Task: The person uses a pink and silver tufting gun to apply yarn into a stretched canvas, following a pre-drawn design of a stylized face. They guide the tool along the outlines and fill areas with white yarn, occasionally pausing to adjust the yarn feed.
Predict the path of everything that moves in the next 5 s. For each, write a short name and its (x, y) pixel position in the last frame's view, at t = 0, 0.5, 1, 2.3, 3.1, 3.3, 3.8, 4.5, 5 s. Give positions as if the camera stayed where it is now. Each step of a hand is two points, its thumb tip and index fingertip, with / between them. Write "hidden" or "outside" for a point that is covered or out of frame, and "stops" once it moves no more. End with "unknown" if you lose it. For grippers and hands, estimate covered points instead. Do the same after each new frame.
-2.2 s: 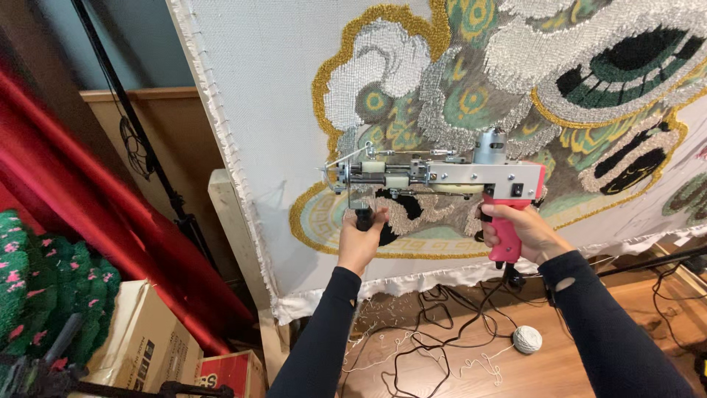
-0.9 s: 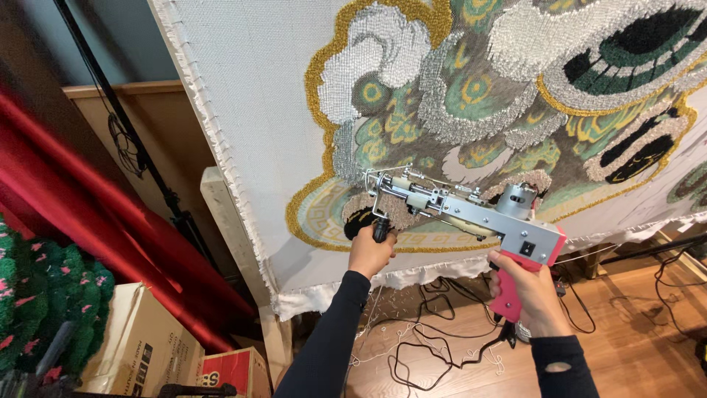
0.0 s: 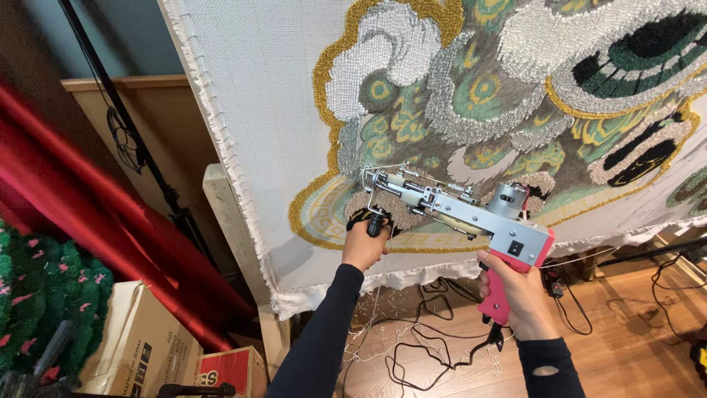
pink and silver tufting gun: (475, 218) (462, 214) (424, 228) (416, 220) (428, 219) (430, 219) (442, 219) (483, 234) (464, 228)
left hand: (388, 228)/(387, 224) (379, 217)/(377, 219) (353, 211)/(342, 208) (334, 187)/(330, 176) (339, 188)/(334, 174) (342, 190)/(335, 177) (370, 202)/(361, 193) (410, 213)/(408, 214) (398, 214)/(397, 221)
right hand: (481, 256)/(487, 259) (465, 252)/(472, 255) (417, 267)/(431, 251) (402, 266)/(402, 260) (411, 266)/(408, 260) (413, 266)/(411, 260) (429, 271)/(421, 257) (485, 294)/(470, 276) (467, 288)/(454, 271)

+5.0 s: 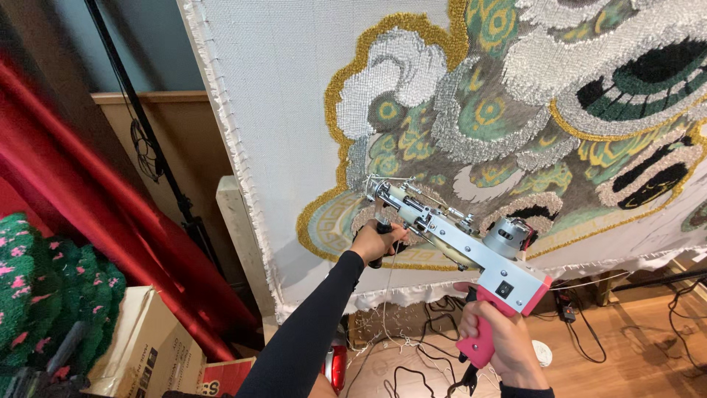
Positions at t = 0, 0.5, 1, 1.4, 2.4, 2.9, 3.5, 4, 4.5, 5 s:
pink and silver tufting gun: (470, 247) (458, 237) (433, 230) (436, 226) (430, 220) (431, 215) (436, 209) (441, 199) (494, 207) (512, 226)
left hand: (404, 231)/(403, 237) (399, 219)/(396, 224) (386, 203)/(382, 211) (386, 195)/(383, 202) (385, 186)/(382, 193) (383, 181)/(382, 186) (382, 175)/(376, 179) (384, 171)/(373, 175) (423, 191)/(417, 189) (432, 200)/(430, 194)
right hand: (472, 306)/(459, 288) (458, 290)/(448, 273) (430, 277)/(430, 272) (432, 274)/(432, 267) (430, 267)/(428, 255) (431, 264)/(429, 254) (431, 260)/(431, 254) (435, 253)/(430, 245) (498, 268)/(479, 254) (514, 292)/(493, 272)

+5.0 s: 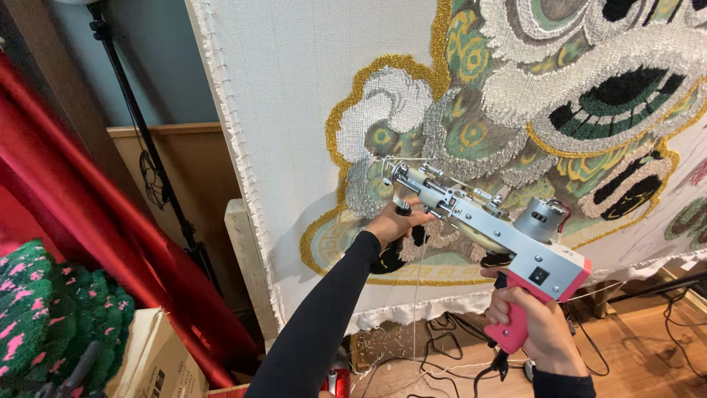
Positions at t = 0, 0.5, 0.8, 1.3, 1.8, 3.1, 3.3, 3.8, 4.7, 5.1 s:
pink and silver tufting gun: (499, 233) (497, 247) (484, 246) (477, 240) (483, 243) (472, 235) (455, 227) (435, 224) (439, 219) (452, 221)
left hand: (427, 214)/(425, 209) (427, 230)/(424, 233) (417, 241)/(412, 246) (412, 238)/(411, 241) (416, 236)/(417, 240) (407, 229)/(402, 240) (395, 221)/(387, 230) (373, 211)/(366, 226) (374, 208)/(365, 218) (394, 214)/(391, 216)
right hand: (505, 292)/(485, 275) (503, 305)/(485, 290) (493, 299)/(475, 288) (484, 290)/(468, 279) (493, 294)/(477, 283) (475, 281)/(462, 273) (458, 273)/(450, 264) (434, 269)/(431, 266) (437, 266)/(434, 262) (453, 270)/(444, 259)

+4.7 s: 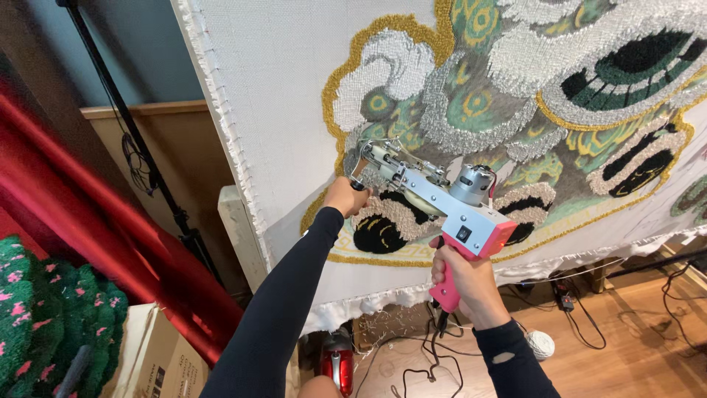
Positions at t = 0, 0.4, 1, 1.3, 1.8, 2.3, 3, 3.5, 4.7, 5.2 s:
pink and silver tufting gun: (441, 200) (455, 202) (492, 216) (498, 221) (485, 221) (484, 219) (451, 213) (438, 209) (483, 211) (493, 220)
left hand: (372, 189)/(363, 200) (393, 195)/(389, 197) (424, 205)/(420, 204) (426, 211)/(422, 213) (416, 213)/(415, 219) (416, 214)/(413, 217) (395, 203)/(386, 208) (376, 193)/(370, 204) (414, 204)/(415, 209) (420, 211)/(422, 213)
right hand: (439, 250)/(436, 247) (457, 254)/(446, 243) (502, 272)/(483, 259) (506, 279)/(486, 264) (492, 275)/(474, 263) (491, 271)/(473, 260) (455, 260)/(446, 245) (442, 257)/(439, 250) (492, 265)/(474, 250) (504, 276)/(484, 262)

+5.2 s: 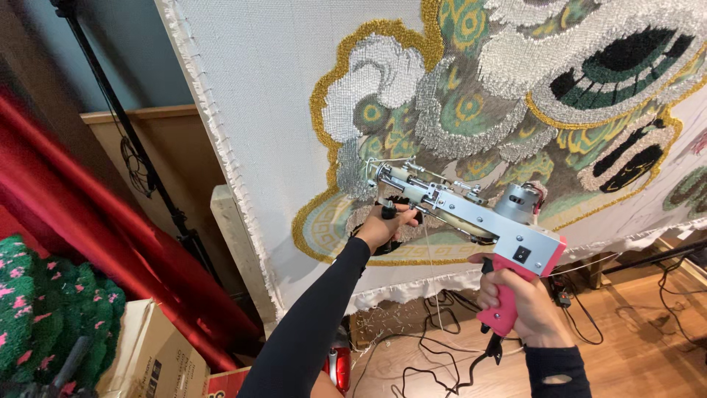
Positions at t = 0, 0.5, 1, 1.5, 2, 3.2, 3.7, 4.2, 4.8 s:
pink and silver tufting gun: (484, 219) (475, 215) (469, 211) (471, 214) (460, 209) (435, 201) (437, 200) (480, 205) (518, 218)
left hand: (412, 210)/(414, 212) (407, 211)/(407, 214) (405, 208)/(405, 211) (407, 207)/(407, 212) (400, 202)/(399, 204) (371, 188)/(360, 202) (372, 188)/(362, 203) (411, 202)/(406, 196) (440, 209)/(437, 213)
right hand: (494, 275)/(475, 261) (482, 268)/(465, 256) (474, 263)/(457, 251) (475, 264)/(460, 253) (465, 257)/(450, 246) (424, 250)/(418, 245) (428, 253)/(421, 248) (485, 262)/(463, 252) (527, 280)/(501, 266)

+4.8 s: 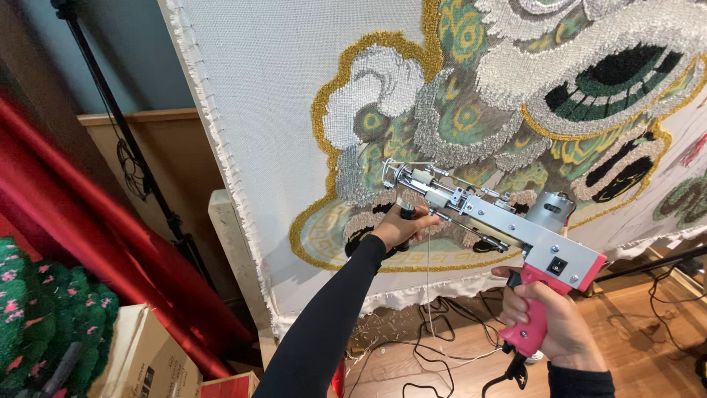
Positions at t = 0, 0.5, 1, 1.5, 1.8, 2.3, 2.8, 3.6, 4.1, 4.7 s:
pink and silver tufting gun: (511, 227) (494, 231) (505, 235) (507, 236) (500, 236) (471, 243) (448, 229) (365, 160) (336, 234) (343, 289)
white yarn strand: (429, 282) (429, 282) (429, 282) (429, 282) (429, 282) (429, 282) (429, 282) (435, 271) (512, 285) (458, 128)
left hand: (435, 217)/(432, 221) (402, 213)/(403, 208) (361, 170)/(354, 175) (359, 189)/(356, 191) (401, 234)/(387, 215) (395, 251)/(396, 253) (376, 248)/(375, 242) (310, 214)/(315, 209) (293, 273)/(299, 272) (291, 298)/(293, 307)
right hand: (521, 288)/(496, 273) (505, 293)/(484, 279) (512, 297)/(491, 282) (513, 298)/(491, 284) (514, 299)/(492, 285) (502, 292)/(481, 286) (483, 277)/(453, 268) (504, 306)/(521, 303) (639, 183)/(640, 198) (486, 47)/(474, 55)

